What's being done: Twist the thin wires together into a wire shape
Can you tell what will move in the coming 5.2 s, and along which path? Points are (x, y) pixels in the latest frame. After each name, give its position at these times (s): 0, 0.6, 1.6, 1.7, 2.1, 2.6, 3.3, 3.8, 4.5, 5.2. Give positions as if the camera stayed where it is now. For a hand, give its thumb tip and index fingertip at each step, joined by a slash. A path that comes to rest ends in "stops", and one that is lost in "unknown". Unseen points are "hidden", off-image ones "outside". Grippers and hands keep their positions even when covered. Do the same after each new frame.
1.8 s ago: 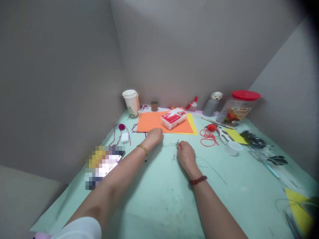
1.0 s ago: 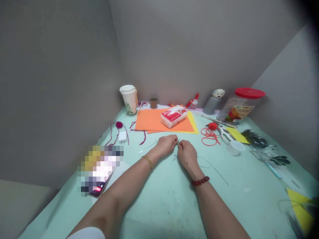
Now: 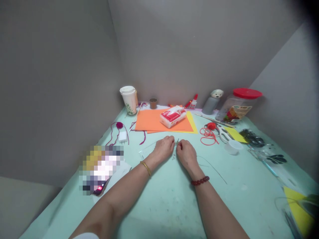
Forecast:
thin green wire bundle: (176, 143) (177, 144) (179, 147) (179, 148) (179, 151) (178, 151) (176, 150) (179, 151) (179, 150) (181, 149)
left hand: (173, 143)/(174, 144) (174, 144)/(175, 145) (175, 147)/(177, 147) (176, 149)/(176, 149) (175, 156)/(177, 157) (176, 157)/(174, 158) (173, 156)/(176, 156) (174, 153)/(176, 155) (175, 153)/(177, 156) (182, 152)/(181, 156)
right hand: (180, 146)/(179, 147) (181, 146)/(180, 148) (186, 150)/(183, 150) (193, 149)/(190, 148) (197, 154)/(194, 156) (191, 152)/(189, 155) (179, 156)/(176, 148) (184, 154)/(182, 155) (193, 153)/(192, 157) (196, 144)/(194, 144)

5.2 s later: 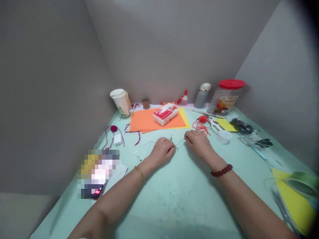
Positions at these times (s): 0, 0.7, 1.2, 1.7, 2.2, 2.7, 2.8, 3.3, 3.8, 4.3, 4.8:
left hand: (175, 148)/(175, 151) (175, 145)/(175, 150) (175, 145)/(176, 150) (170, 143)/(174, 144) (170, 145)/(174, 145) (174, 153)/(174, 151) (175, 152)/(174, 152) (173, 145)/(173, 149) (175, 145)/(173, 150) (173, 146)/(171, 147) (173, 148)/(171, 143)
right hand: (188, 138)/(187, 138) (181, 149)/(182, 152) (180, 148)/(176, 146) (180, 147)/(179, 149) (182, 151)/(183, 149) (184, 152)/(185, 158) (184, 151)/(184, 156) (179, 151)/(177, 156) (176, 152)/(173, 157) (179, 154)/(176, 158) (177, 143)/(174, 145)

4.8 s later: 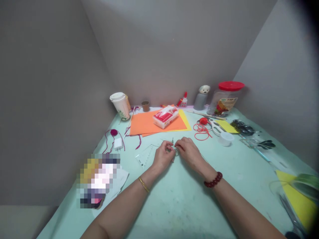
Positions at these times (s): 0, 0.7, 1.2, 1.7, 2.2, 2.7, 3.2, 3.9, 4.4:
left hand: (175, 151)/(173, 146) (175, 152)/(174, 145) (175, 152)/(174, 145) (175, 152)/(175, 144) (174, 152)/(171, 139) (174, 152)/(172, 142) (173, 153)/(172, 142) (174, 154)/(176, 151) (173, 154)/(177, 152)
right hand: (178, 146)/(176, 148) (176, 146)/(177, 153) (177, 147)/(175, 148) (176, 147)/(174, 147) (175, 147)/(171, 145) (173, 147)/(174, 147) (178, 145)/(176, 144) (181, 137)/(183, 134) (192, 140)/(192, 136)

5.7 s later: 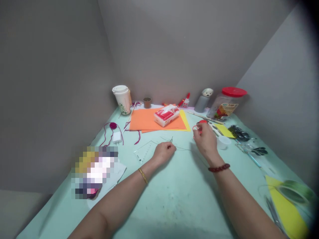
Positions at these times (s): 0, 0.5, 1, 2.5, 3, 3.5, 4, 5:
left hand: (174, 148)/(175, 152) (175, 149)/(175, 153) (176, 150)/(176, 152) (178, 153)/(177, 146) stops
right hand: (194, 131)/(194, 128) (183, 149)/(182, 152) (192, 155)/(193, 159) (181, 150)/(182, 155) (178, 150)/(179, 151) (180, 153)/(180, 152) (181, 154)/(183, 152) (180, 157)/(182, 158)

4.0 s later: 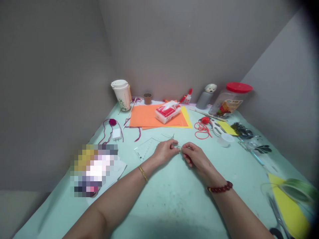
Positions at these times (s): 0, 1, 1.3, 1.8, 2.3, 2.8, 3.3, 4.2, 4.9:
left hand: (179, 150)/(178, 144) (179, 150)/(178, 145) (178, 151)/(177, 143) (180, 151)/(181, 153) (180, 152)/(181, 155) (178, 156)/(180, 159) (175, 157)/(178, 160) (172, 155)/(178, 151) (174, 149)/(175, 151)
right hand: (183, 151)/(184, 150) (181, 154)/(183, 155) (185, 153)/(188, 159) (184, 143)/(180, 142) (182, 138)/(182, 140) (182, 139)/(183, 139) (185, 135)/(184, 135) (181, 152)/(179, 152) (193, 152)/(193, 154)

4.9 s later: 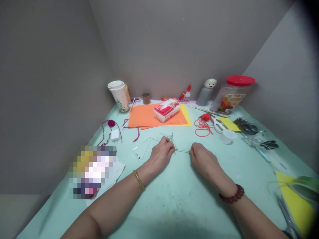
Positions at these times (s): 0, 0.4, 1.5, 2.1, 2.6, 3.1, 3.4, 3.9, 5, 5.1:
left hand: (173, 149)/(174, 151) (176, 150)/(176, 150) (174, 148)/(176, 150) (176, 151)/(175, 150) (175, 147)/(176, 150) (174, 148)/(176, 150) (174, 151)/(175, 154) (173, 150)/(175, 152) (172, 155)/(173, 157) (172, 156)/(173, 157)
right hand: (193, 151)/(194, 153) (193, 148)/(192, 149) (179, 141)/(178, 143) (184, 140)/(184, 140) (186, 139)/(184, 140) (184, 149)/(182, 150) (183, 151)/(185, 154) (182, 150)/(180, 151) (180, 149)/(179, 148) (180, 149)/(178, 149)

